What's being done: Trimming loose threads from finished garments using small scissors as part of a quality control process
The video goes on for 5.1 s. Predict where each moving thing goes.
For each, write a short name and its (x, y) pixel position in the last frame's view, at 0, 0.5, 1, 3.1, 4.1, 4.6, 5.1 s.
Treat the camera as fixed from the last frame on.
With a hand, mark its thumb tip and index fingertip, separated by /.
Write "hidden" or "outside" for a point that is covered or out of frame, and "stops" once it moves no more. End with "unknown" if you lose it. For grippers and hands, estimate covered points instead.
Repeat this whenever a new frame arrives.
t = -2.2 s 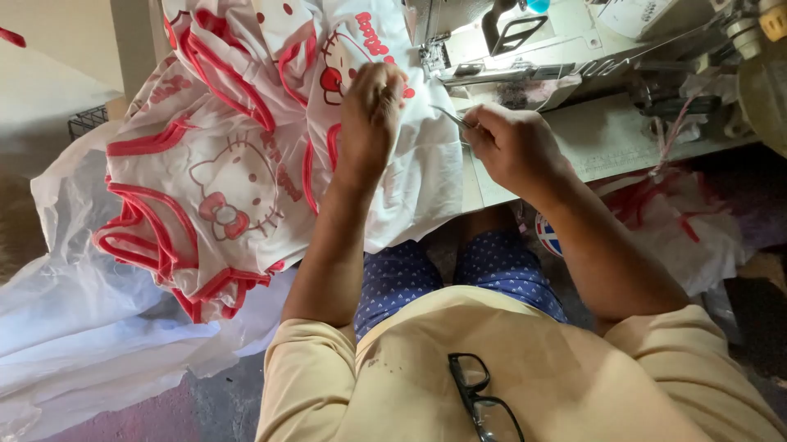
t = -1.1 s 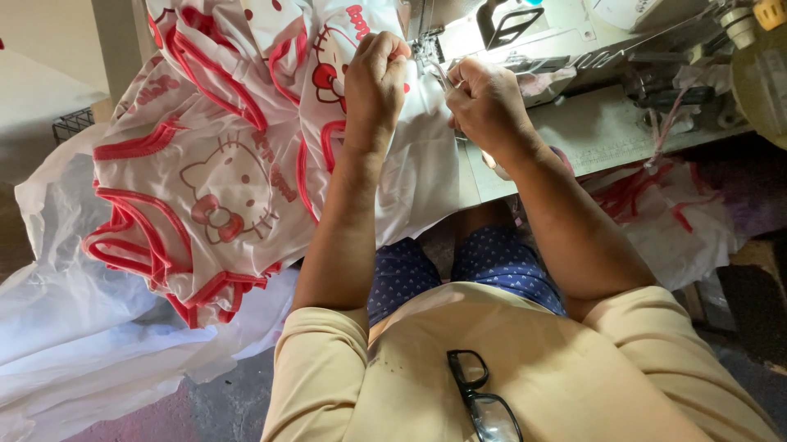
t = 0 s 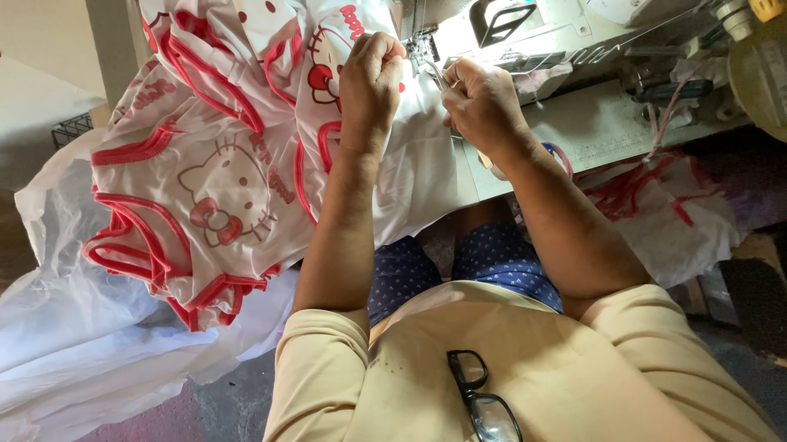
metal tweezers: (439, 76) (438, 75) (437, 72) (452, 44) (539, 69) (578, 98) (610, 122)
left hand: (388, 61)/(400, 63) (389, 63)/(402, 63) (390, 73)/(393, 76) (398, 79)/(422, 50) (285, 42)/(293, 44) (267, 66)/(261, 27) (341, 39)/(347, 11)
right hand: (445, 89)/(442, 94) (448, 90)/(442, 93) (452, 91)/(442, 96) (462, 39)/(482, 51) (542, 70)/(551, 78) (569, 120)/(568, 109) (516, 165)/(520, 148)

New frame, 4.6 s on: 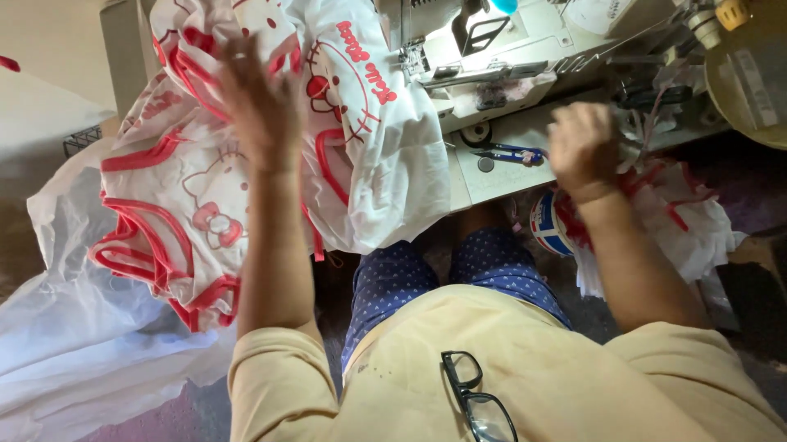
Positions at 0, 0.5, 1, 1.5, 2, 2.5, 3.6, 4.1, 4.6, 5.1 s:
metal tweezers: (561, 103) (594, 125) stops
small dark thread snips: (510, 153) (494, 154) (500, 128) (420, 85) (482, 157) (465, 149) (485, 154) (485, 154) (471, 157) (493, 158)
white Hello Kitty top with red trim: (370, 130) (380, 139) (373, 155) (367, 157) (364, 149) (374, 172) (385, 171) (389, 175) (387, 188) (385, 207)
left hand: (266, 75)/(260, 40) (336, 51)/(342, 25) (378, 127)/(375, 111) (367, 127)/(363, 129) (394, 185)/(392, 182) (392, 122)/(402, 89) (399, 98)/(388, 62) (393, 103)/(376, 70) (366, 98)/(383, 74) (355, 139)/(358, 137)
right hand: (554, 124)/(553, 113) (506, 168)/(510, 152) (513, 140)/(498, 137) (439, 109)/(432, 70) (480, 160)/(490, 146) (456, 151)/(475, 147) (430, 156)/(439, 171) (432, 163)/(439, 171) (497, 173)/(486, 147) (501, 169)/(483, 165)

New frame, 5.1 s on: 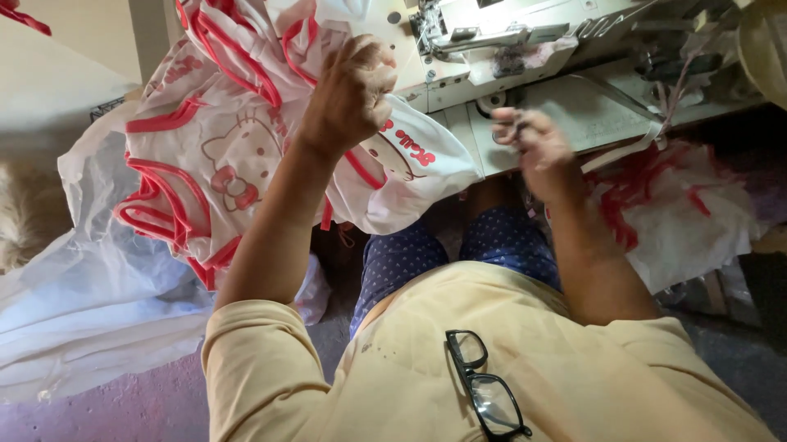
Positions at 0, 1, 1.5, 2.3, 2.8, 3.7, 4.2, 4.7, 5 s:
small dark thread snips: (509, 124) (493, 149) (450, 176) (444, 172) (440, 174) stops
white Hello Kitty top with red trim: (398, 162) (435, 185) (429, 189) stops
left hand: (371, 98)/(374, 95) (415, 167)/(418, 164) (415, 168)/(422, 166) (426, 174)/(425, 170) stops
right hand: (517, 135)/(499, 131) (506, 157)/(491, 134) (441, 184)/(441, 157) (433, 179)/(434, 157) (432, 179)/(428, 161) (434, 176)/(429, 161) (434, 180)/(430, 163) stops

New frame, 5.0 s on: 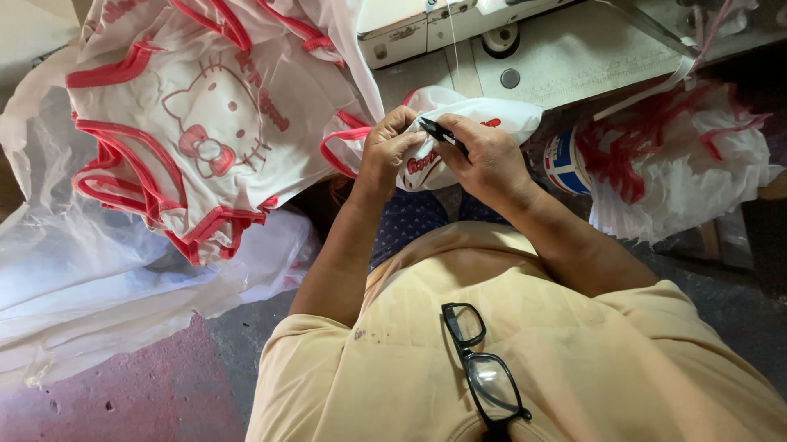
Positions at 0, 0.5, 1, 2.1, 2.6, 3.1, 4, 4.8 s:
small dark thread snips: (440, 131) (469, 99) (485, 103) (475, 114) (470, 114) (466, 116) (462, 115) (470, 109)
left hand: (423, 133)/(423, 128) (417, 133)/(417, 129) (416, 135)/(418, 120) (428, 113)/(442, 106) (426, 113)/(439, 105) (423, 112)/(437, 103) (426, 119)/(435, 112) (443, 118)/(454, 123)
right hand: (438, 143)/(431, 122) (456, 111)/(455, 92) (464, 111)/(466, 110) (464, 124)/(465, 96) (462, 125)/(461, 98) (457, 125)/(456, 98) (451, 121)/(452, 94) (459, 119)/(458, 94)

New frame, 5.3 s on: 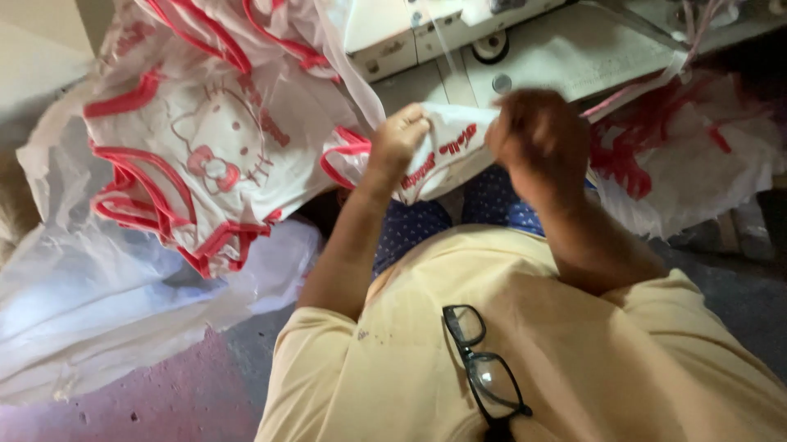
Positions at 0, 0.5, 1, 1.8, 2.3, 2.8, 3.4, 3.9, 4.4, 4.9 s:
small dark thread snips: (516, 123) (482, 117) (488, 118) (527, 72) (452, 120) (541, 74) (523, 118) (474, 140) (462, 138) (460, 138)
white Hello Kitty top with red trim: (443, 151) (441, 161) (442, 162) (441, 155) (435, 166) (443, 164) (440, 165) (435, 170) stops
left hand: (427, 131)/(438, 134) (434, 131)/(442, 132) (436, 132)/(445, 136) (420, 126)/(422, 138) (431, 134)/(428, 143) (433, 151)/(436, 143) (424, 148)/(433, 145) (425, 135)/(432, 135) stops
right hand: (499, 133)/(489, 124) (466, 126)/(465, 114) (475, 128)/(470, 139) (520, 76)/(518, 87) (453, 125)/(454, 114) (517, 84)/(511, 83) (506, 146)/(504, 146) (464, 145)/(467, 126) (457, 148)/(459, 129) (452, 146)/(453, 127)

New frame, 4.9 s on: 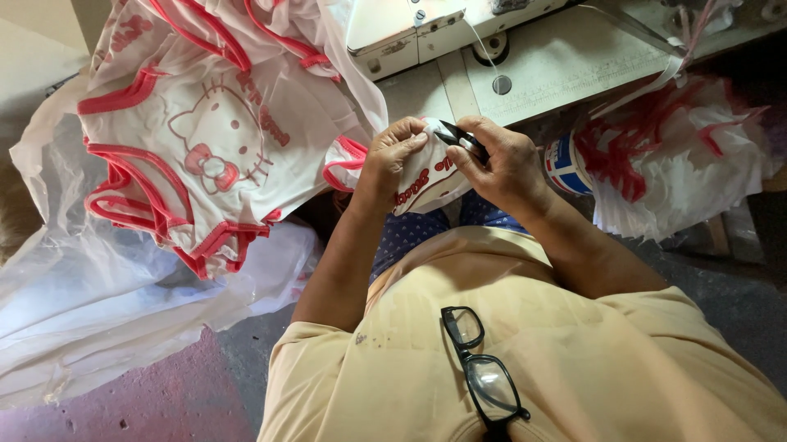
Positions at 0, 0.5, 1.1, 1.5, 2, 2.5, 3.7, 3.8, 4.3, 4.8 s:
small dark thread snips: (460, 138) (458, 137) (462, 132) (465, 137) (533, 115) (490, 109) (461, 79) (466, 84) (452, 130) (451, 132)
white Hello Kitty top with red trim: (429, 171) (429, 171) (434, 184) (437, 187) (437, 183) (435, 175) (441, 175) stops
left hand: (423, 132)/(430, 130) (429, 133)/(433, 136) (440, 134)/(447, 138) (443, 140)/(451, 146) (430, 145)/(437, 150) (400, 148)/(405, 143) (415, 162)/(447, 127) (412, 162)/(439, 116) (416, 161)/(448, 108) (411, 160)/(445, 109)
right hand: (452, 146)/(453, 127) (446, 145)/(449, 130) (458, 142)/(456, 134) (461, 159)/(456, 165) (517, 114)/(511, 111) (469, 128)/(479, 135) (441, 89)/(451, 100) (447, 90)/(455, 100) (452, 133)/(449, 134) (453, 138)/(452, 141)

